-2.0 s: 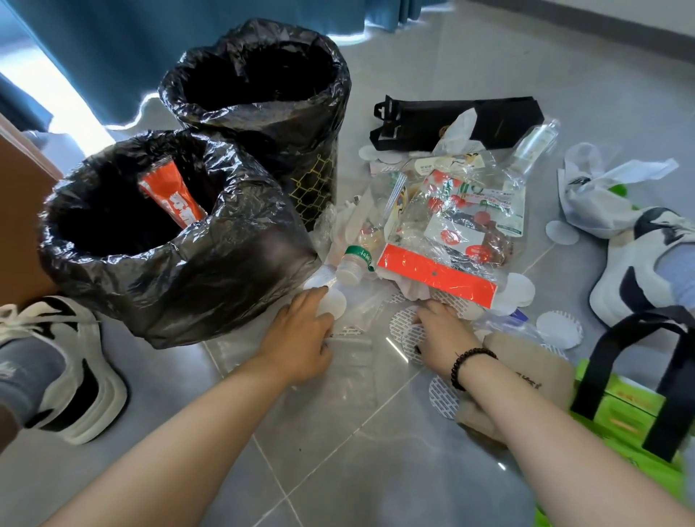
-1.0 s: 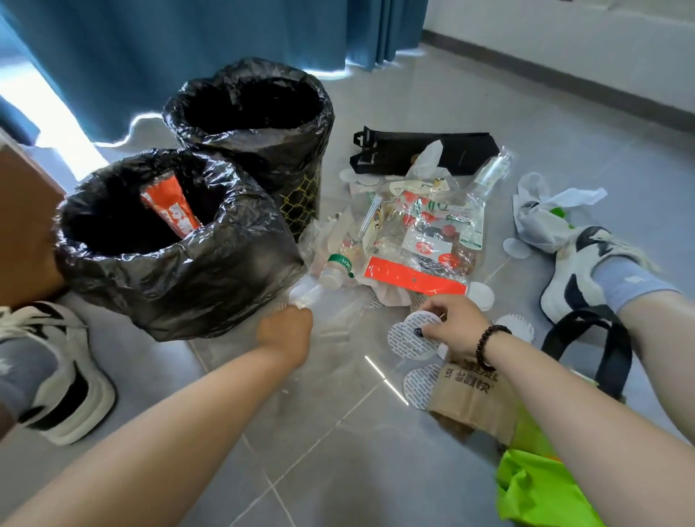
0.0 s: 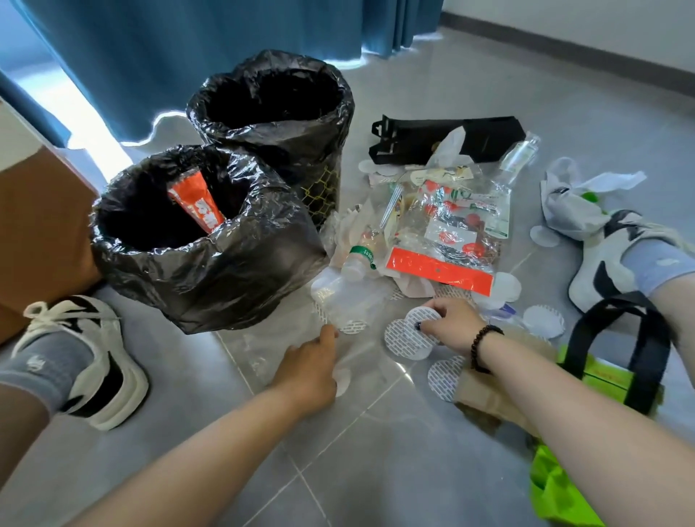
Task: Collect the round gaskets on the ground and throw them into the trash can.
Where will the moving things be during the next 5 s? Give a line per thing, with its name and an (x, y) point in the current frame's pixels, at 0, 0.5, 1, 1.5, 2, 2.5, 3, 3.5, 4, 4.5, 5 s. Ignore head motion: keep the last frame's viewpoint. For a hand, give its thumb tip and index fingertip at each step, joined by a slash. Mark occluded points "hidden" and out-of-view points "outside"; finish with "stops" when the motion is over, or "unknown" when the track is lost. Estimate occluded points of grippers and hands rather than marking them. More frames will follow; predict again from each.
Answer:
small white round gasket: (340, 381) (313, 338) (147, 189) hidden hidden hidden hidden hidden hidden hidden hidden
printed round gasket: (401, 339) (382, 317) (357, 319) (333, 272) (300, 229) (186, 203) hidden hidden hidden hidden hidden
printed round gasket: (422, 325) (400, 305) (382, 306) (365, 257) (364, 232) (353, 249) (344, 230) (270, 184) hidden hidden hidden
translucent plastic pouch: (353, 364) (335, 333) (163, 164) (211, 219) stops
clear plastic pouch: (266, 353) (266, 353) (266, 353) (266, 353) (266, 353) (266, 353) (266, 353) (266, 353) (266, 353) (266, 353) (300, 330)
large printed round gaskets: (446, 378) (446, 378) (446, 378) (446, 378) (446, 378) (446, 378) (446, 378) (446, 378) (446, 378) (446, 378) (467, 405)
left hand: (333, 371)/(337, 341) (318, 341)/(327, 320) (165, 190)/(154, 168) (300, 240)/(300, 216) (283, 231)/(281, 217) (162, 206)/(165, 193) (306, 226)/(305, 231) (252, 195)/(248, 197) (241, 217)/(239, 203) (332, 353)/(342, 331) (297, 352)/(283, 317)
right hand: (421, 328)/(416, 320) (401, 304)/(394, 298) (383, 304)/(374, 296) (364, 254)/(370, 242) (372, 230)/(372, 226) (367, 243)/(361, 237) (363, 225)/(357, 219) (352, 231)/(344, 221) (415, 334)/(408, 297) (462, 387)/(456, 348) (466, 391)/(452, 376)

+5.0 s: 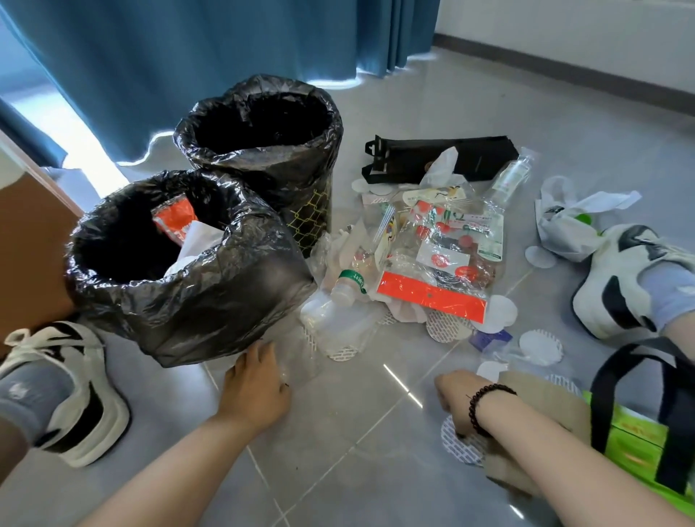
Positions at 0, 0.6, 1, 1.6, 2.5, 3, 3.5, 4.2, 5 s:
clear plastic pouch: (285, 362) (277, 373) (280, 385) (309, 332) (175, 254) stops
large printed round gaskets: (462, 440) (341, 286) (189, 200) (162, 266) hidden hidden hidden hidden hidden
clear plastic bottle with green label: (359, 261) (359, 261) (359, 261) (359, 261) (359, 261) (354, 241) (356, 148) (260, 120) (285, 153)
gold-patterned trash can with black liner: (266, 152) (266, 152) (266, 152) (266, 152) (266, 152) (266, 152) (269, 149) (252, 153) (261, 152)
left hand: (284, 381)/(271, 343) (282, 392)/(266, 385) (295, 394)/(285, 366) (326, 345)/(293, 334) (176, 217)/(178, 202) (182, 267)/(188, 257) (209, 145)/(214, 126) (243, 170)/(247, 165) (253, 180)/(246, 153)
right hand: (460, 424)/(445, 407) (353, 274)/(354, 260) (213, 188)/(210, 181) (359, 198)/(356, 203) (347, 308)/(359, 299) (348, 283)/(355, 291) (402, 189)/(407, 202) (261, 78)/(287, 104) (358, 184)/(359, 184)

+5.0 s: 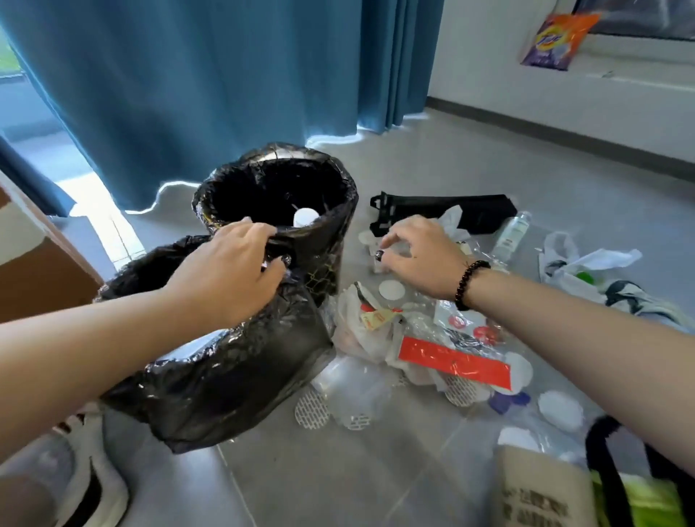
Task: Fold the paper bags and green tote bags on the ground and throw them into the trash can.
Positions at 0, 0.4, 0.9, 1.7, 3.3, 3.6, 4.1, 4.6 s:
brown paper bag: (545, 491) (545, 491) outside (486, 367) (418, 472) (426, 470) (433, 455) (452, 448)
left hand: (282, 252)/(273, 222) (405, 334)/(396, 297) (469, 435)/(461, 375) (418, 402)/(422, 317) (400, 411)/(417, 388) (413, 412)/(410, 370) (433, 413)/(409, 398) (441, 402)/(417, 353)
right hand: (379, 250)/(378, 249) (511, 427)/(502, 390) outside/(482, 434) (586, 326)/(433, 350) (475, 402)/(455, 359) (470, 388)/(461, 371) (474, 394)/(466, 389) (504, 388)/(495, 351)

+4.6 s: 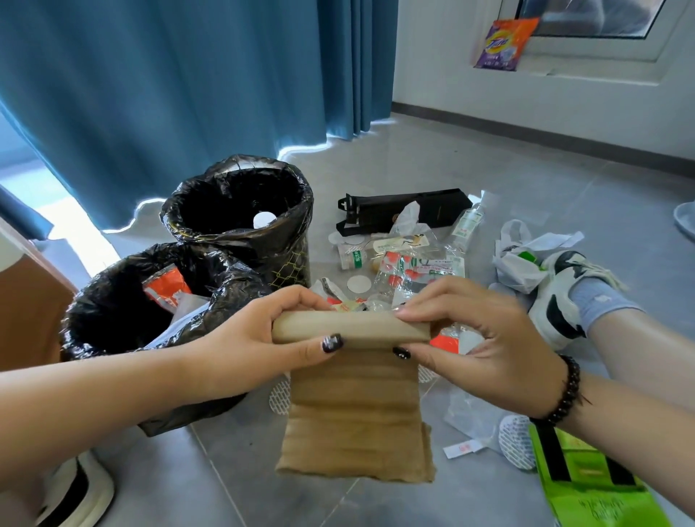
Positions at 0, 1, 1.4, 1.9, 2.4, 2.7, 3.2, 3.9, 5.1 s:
brown paper bag: (354, 386) (359, 357) (349, 320) (273, 299) (187, 261) (180, 262) hidden hidden (177, 333)
green tote bag with black handles: (592, 484) (592, 484) (592, 484) (592, 484) (592, 484) (592, 484) (592, 484) (592, 484) (458, 474)
trash can with black liner: (163, 321) (163, 321) (163, 321) (163, 321) (163, 321) (163, 321) (144, 341) (145, 329) (145, 329)
left hand: (340, 348)/(339, 320) (330, 337)/(342, 325) (329, 315)/(322, 293) (256, 321)/(253, 274) (160, 293)/(151, 261) (165, 322)/(164, 322) (160, 366)/(181, 344) (198, 407)/(218, 350) (316, 476)/(337, 372)
right hand: (404, 340)/(399, 312) (411, 346)/(389, 342) (393, 327)/(380, 282) (317, 327)/(307, 287) (230, 262)/(238, 229) (204, 256)/(194, 226) (169, 334)/(170, 330) (398, 328)/(389, 323) (445, 352)/(451, 352)

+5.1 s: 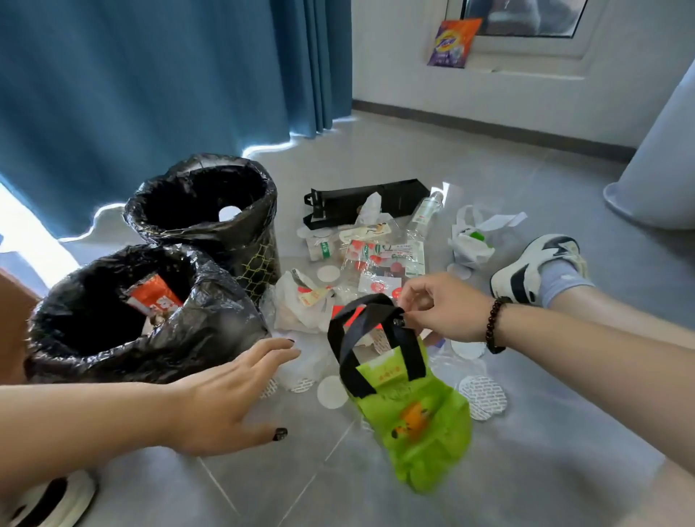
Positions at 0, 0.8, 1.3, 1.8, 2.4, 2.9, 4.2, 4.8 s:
green tote bag with black handles: (407, 407) (322, 288) (301, 255) (266, 273) (285, 250) (297, 227) (264, 231) (294, 272)
left hand: (290, 432)/(305, 343) (302, 313)/(309, 295) (281, 274)/(288, 261) (251, 301)/(268, 291) (263, 297)/(288, 282) (295, 290)/(303, 258) (223, 242)/(224, 232) (245, 270)/(248, 264)
right hand: (400, 318)/(403, 315) (374, 156)/(383, 145) (352, 259)/(345, 253) (288, 301)/(280, 268) (306, 310)/(309, 306) (325, 310)/(342, 257) (349, 347)/(334, 352) (409, 323)/(343, 305)

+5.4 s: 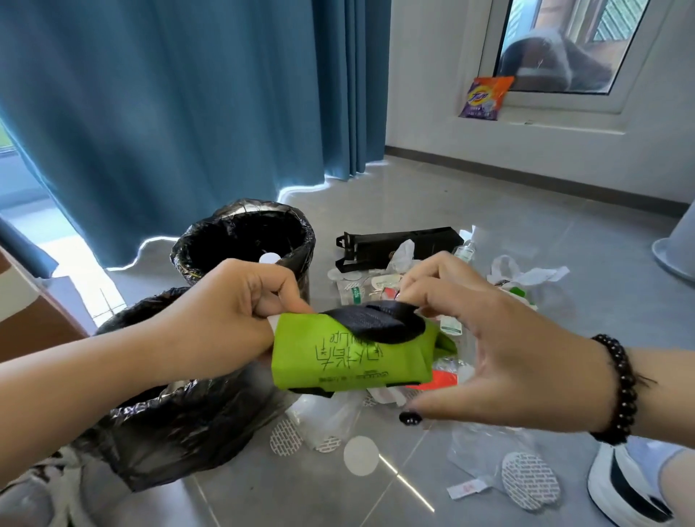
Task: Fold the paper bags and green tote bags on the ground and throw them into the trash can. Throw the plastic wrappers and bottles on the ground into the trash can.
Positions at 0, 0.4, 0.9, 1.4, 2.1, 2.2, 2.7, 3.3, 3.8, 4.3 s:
green tote bag with black handles: (353, 350) (326, 353) (255, 304) (142, 375) (153, 349) stops
trash can with black liner: (179, 397) (179, 397) (185, 378) (193, 392) (193, 384) (178, 369) (163, 351) stops
white round gasket: (361, 455) (361, 455) (361, 455) (361, 455) (361, 455) (361, 455) (361, 455) (356, 454) (355, 430) (392, 381)
printed round gasket: (286, 437) (286, 437) (286, 437) (286, 437) (286, 437) (286, 437) (286, 437) (289, 436) (313, 428) (338, 435)
printed round gasket: (327, 442) (327, 442) (327, 442) (327, 442) (327, 442) (327, 442) (327, 442) (327, 442) (327, 442) (347, 445)
left hand: (311, 325)/(307, 332) (292, 348)/(284, 346) (104, 349)/(78, 337) (107, 371)/(92, 383) (92, 385)/(86, 399) (79, 396)/(77, 406) (157, 357)/(133, 302) (299, 448)/(283, 418) (318, 428)/(312, 431) (345, 442)/(340, 427)
right hand: (386, 379)/(376, 329) (365, 364)/(352, 299) (298, 316)/(277, 272) (170, 363)/(157, 341) (202, 302)/(198, 297) (252, 278)/(242, 278) (355, 461)/(350, 433) (358, 465)/(356, 431) (355, 420)/(363, 426) (381, 369)/(379, 375)

